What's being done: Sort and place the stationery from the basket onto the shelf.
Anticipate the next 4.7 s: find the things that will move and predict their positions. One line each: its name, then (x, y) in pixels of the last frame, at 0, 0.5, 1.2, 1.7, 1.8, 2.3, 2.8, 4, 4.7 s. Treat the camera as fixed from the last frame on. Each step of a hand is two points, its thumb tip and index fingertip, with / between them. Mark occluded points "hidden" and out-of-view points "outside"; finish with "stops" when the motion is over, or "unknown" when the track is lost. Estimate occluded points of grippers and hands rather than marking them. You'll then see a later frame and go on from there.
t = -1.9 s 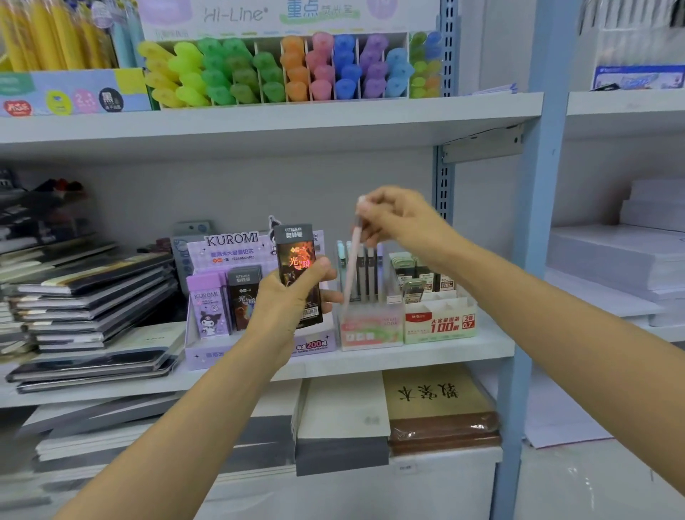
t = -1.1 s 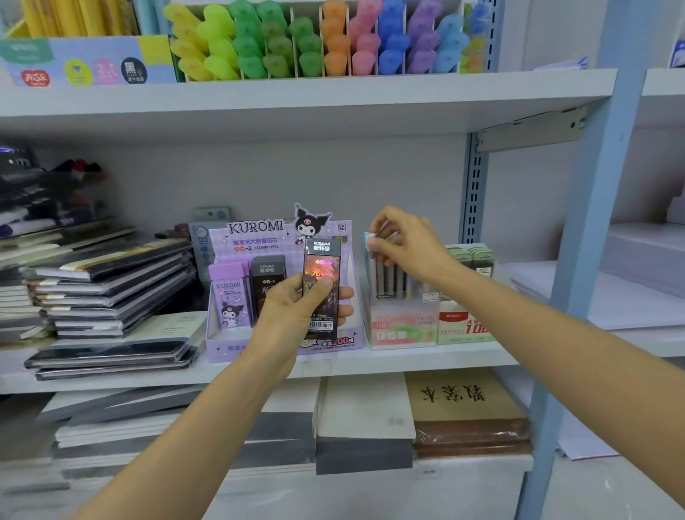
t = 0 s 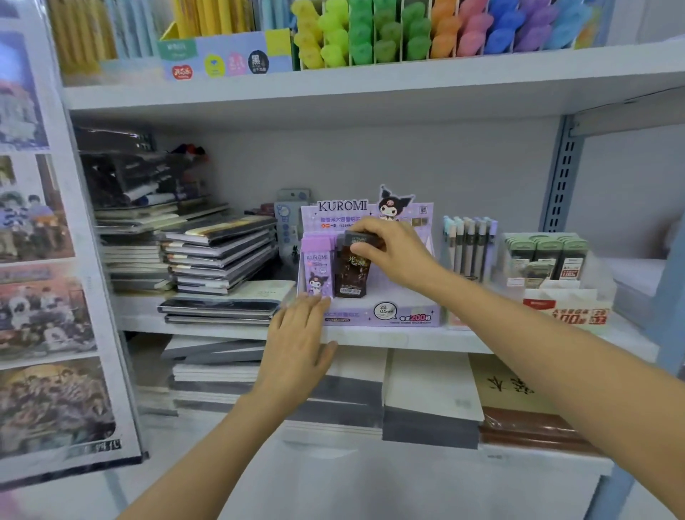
gray pen with white cap: hidden hidden hidden hidden hidden outside outside (349, 511) (347, 461)
black lead refill case with purple holographic art: hidden hidden outside outside outside outside outside (387, 513) outside
left hand: (333, 344)/(325, 303) (330, 344)/(329, 301) outside outside outside outside outside outside (368, 512)/(378, 511)
right hand: (353, 244)/(349, 239) (346, 252)/(345, 235) (360, 506)/(351, 502) outside outside outside outside outside/(387, 510) outside/(364, 518)

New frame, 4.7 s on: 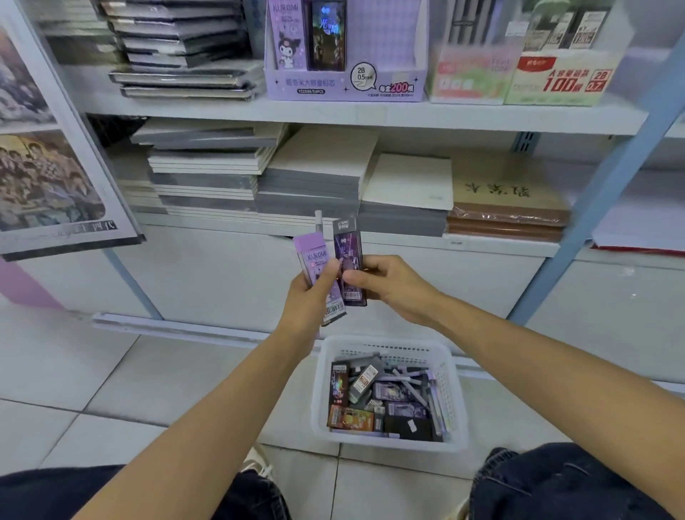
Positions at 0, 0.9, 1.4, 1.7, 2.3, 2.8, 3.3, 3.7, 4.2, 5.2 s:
lavender pen: hidden hidden hidden hidden (212, 17) (256, 18) (239, 10) (165, 17) (159, 33) (178, 24)
gray pen with white cap: (319, 223) (278, 67) outside outside hidden hidden outside outside (207, 8) (233, 5)
purple Kuromi lead refill case: (319, 278) (326, 70) (251, 36) (245, 52) (243, 51) (286, 55) outside outside outside (291, 24)
black lead refill case with purple holographic art: (350, 262) (412, 22) outside (338, 5) (327, 22) stops
left hand: (336, 259)/(345, 262) (354, 48)/(360, 67) (279, 15)/(281, 35) (271, 33)/(270, 42) (268, 34)/(267, 43) (313, 42)/(310, 54) (261, 4)/(285, 30) (210, 11)/(213, 17) (203, 31)/(206, 36) (224, 26)/(228, 31)
right hand: (343, 271)/(334, 268) outside outside outside outside (285, 1)/outside outside outside outside outside

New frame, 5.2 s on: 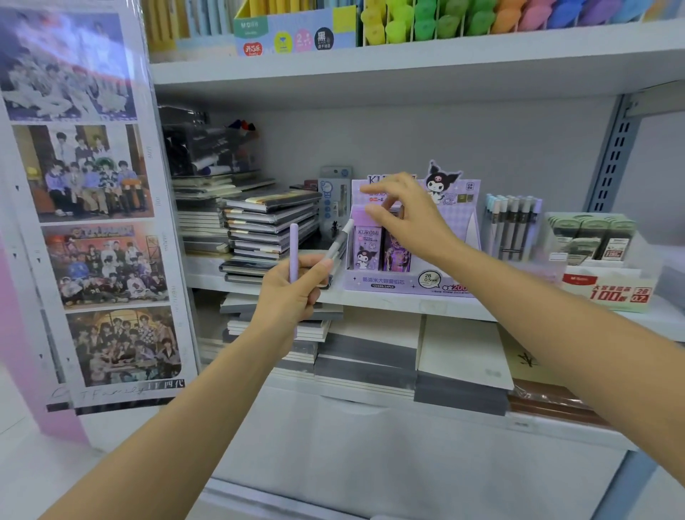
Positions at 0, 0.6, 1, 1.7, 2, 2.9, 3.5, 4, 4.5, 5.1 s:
lavender pen: (294, 259) (427, 267) (494, 243) (484, 222) (478, 221) (489, 219) (547, 231) (541, 217) (523, 227) (534, 229)
gray pen with white cap: (336, 247) (468, 241) (593, 196) (530, 217) (520, 224) hidden hidden hidden hidden hidden
left hand: (328, 260)/(329, 261) (445, 241)/(452, 256) (488, 247)/(501, 257) (482, 229)/(499, 230) (475, 234)/(482, 236) (485, 228)/(475, 217) (533, 218)/(542, 199) (491, 276)/(507, 232) (493, 283)/(510, 234) (462, 324)/(477, 290)
right hand: (366, 208)/(360, 192) (503, 195)/(492, 186) (635, 157)/(628, 152) (551, 186)/(547, 182) (529, 196)/(522, 197) (529, 214)/(521, 212) (527, 197)/(516, 192) (543, 195)/(550, 191) (516, 208)/(520, 197) (499, 276)/(491, 279)

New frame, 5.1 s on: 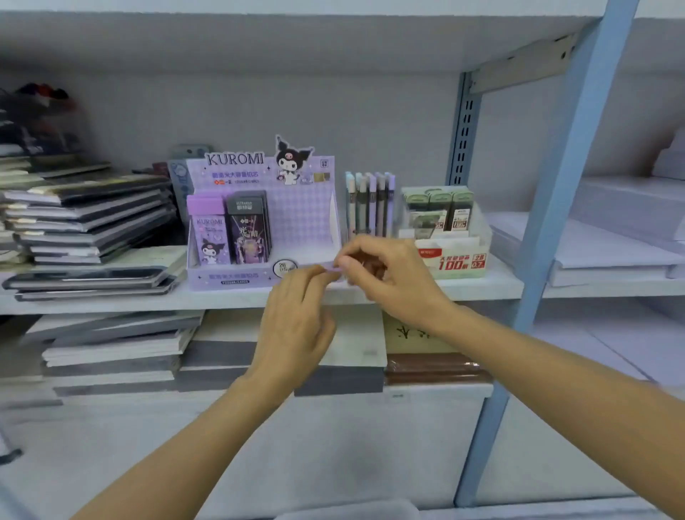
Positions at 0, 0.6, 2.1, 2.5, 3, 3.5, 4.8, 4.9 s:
green-capped lead refill case: hidden outside outside outside outside (276, 518) (354, 243) (354, 236)
green-capped lead refill case: hidden hidden hidden hidden hidden (309, 456) (452, 174) (444, 190)
orange holographic lead refill case: hidden hidden hidden hidden (289, 517) (272, 472) (381, 238) (382, 235)
left hand: (320, 312)/(332, 274) outside outside outside (296, 511)/(298, 511) (285, 456)/(290, 456) (388, 220)/(392, 224) (388, 216)/(392, 221)
right hand: (342, 258)/(337, 262) outside outside outside (304, 515)/outside (313, 466)/(311, 456) (465, 157)/(470, 143) (454, 169)/(456, 159)

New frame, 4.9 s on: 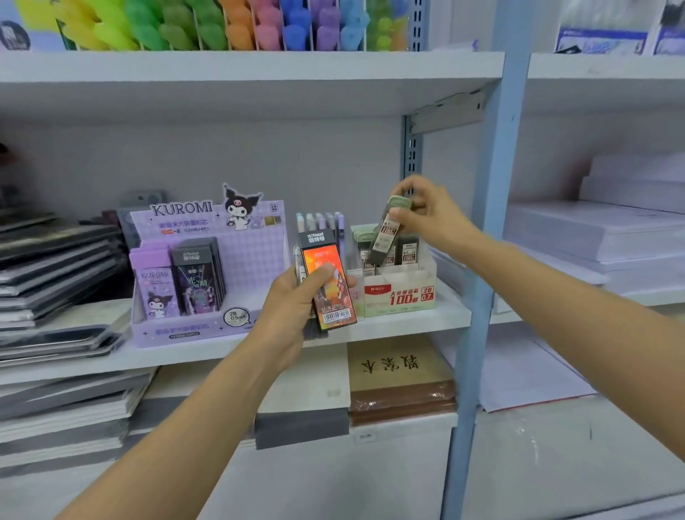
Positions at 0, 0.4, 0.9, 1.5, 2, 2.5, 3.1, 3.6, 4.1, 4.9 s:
green-capped lead refill case: (303, 281) (304, 276) (317, 283) (387, 217) (383, 238) (366, 253) hidden hidden hidden hidden
green-capped lead refill case: (387, 231) (373, 249) (365, 241) hidden hidden hidden hidden hidden hidden hidden
orange holographic lead refill case: (327, 280) (330, 281) (343, 303) (330, 314) (321, 308) (318, 305) (277, 289) (232, 248) (233, 260) (215, 272)
left hand: (332, 262)/(337, 265) (336, 264)/(338, 267) (355, 292)/(345, 282) (342, 301)/(339, 298) (332, 294)/(328, 289) (328, 294)/(325, 286) (264, 296)/(257, 285) (209, 354)/(202, 310) (207, 357)/(201, 315) (211, 418)/(207, 369)
right hand: (393, 211)/(395, 201) (370, 231)/(363, 221) (358, 214)/(350, 217) (409, 181)/(403, 190) (394, 208)/(393, 208) (371, 234)/(368, 229) (284, 250)/(283, 247) (237, 224)/(234, 216) (228, 231)/(228, 229) (204, 324)/(198, 325)

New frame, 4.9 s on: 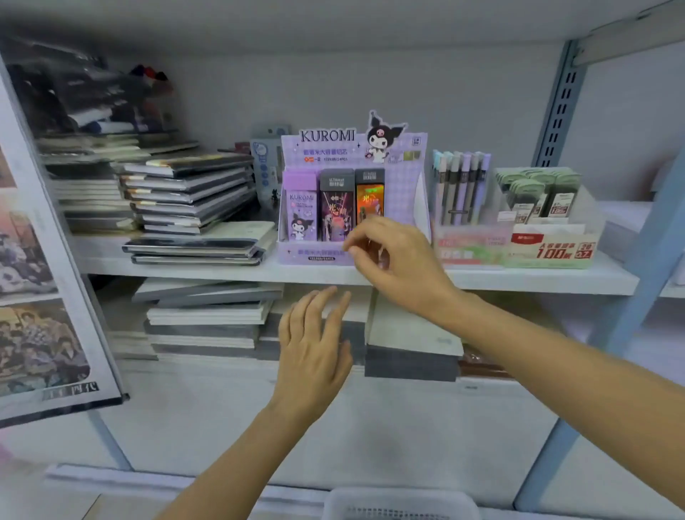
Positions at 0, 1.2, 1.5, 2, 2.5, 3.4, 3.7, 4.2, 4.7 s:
orange holographic lead refill case: hidden outside outside outside outside outside outside outside (321, 516)
bunch of gray and lavender pens: hidden hidden hidden outside (385, 519) (349, 517) outside outside (339, 500)
green-capped lead refill case: hidden outside outside outside outside outside outside outside (373, 504)
left hand: (342, 338)/(342, 294) outside outside outside outside outside outside outside (345, 502)/(347, 504)
right hand: (354, 247)/(348, 248) outside outside outside outside outside outside outside (375, 498)/(364, 467)

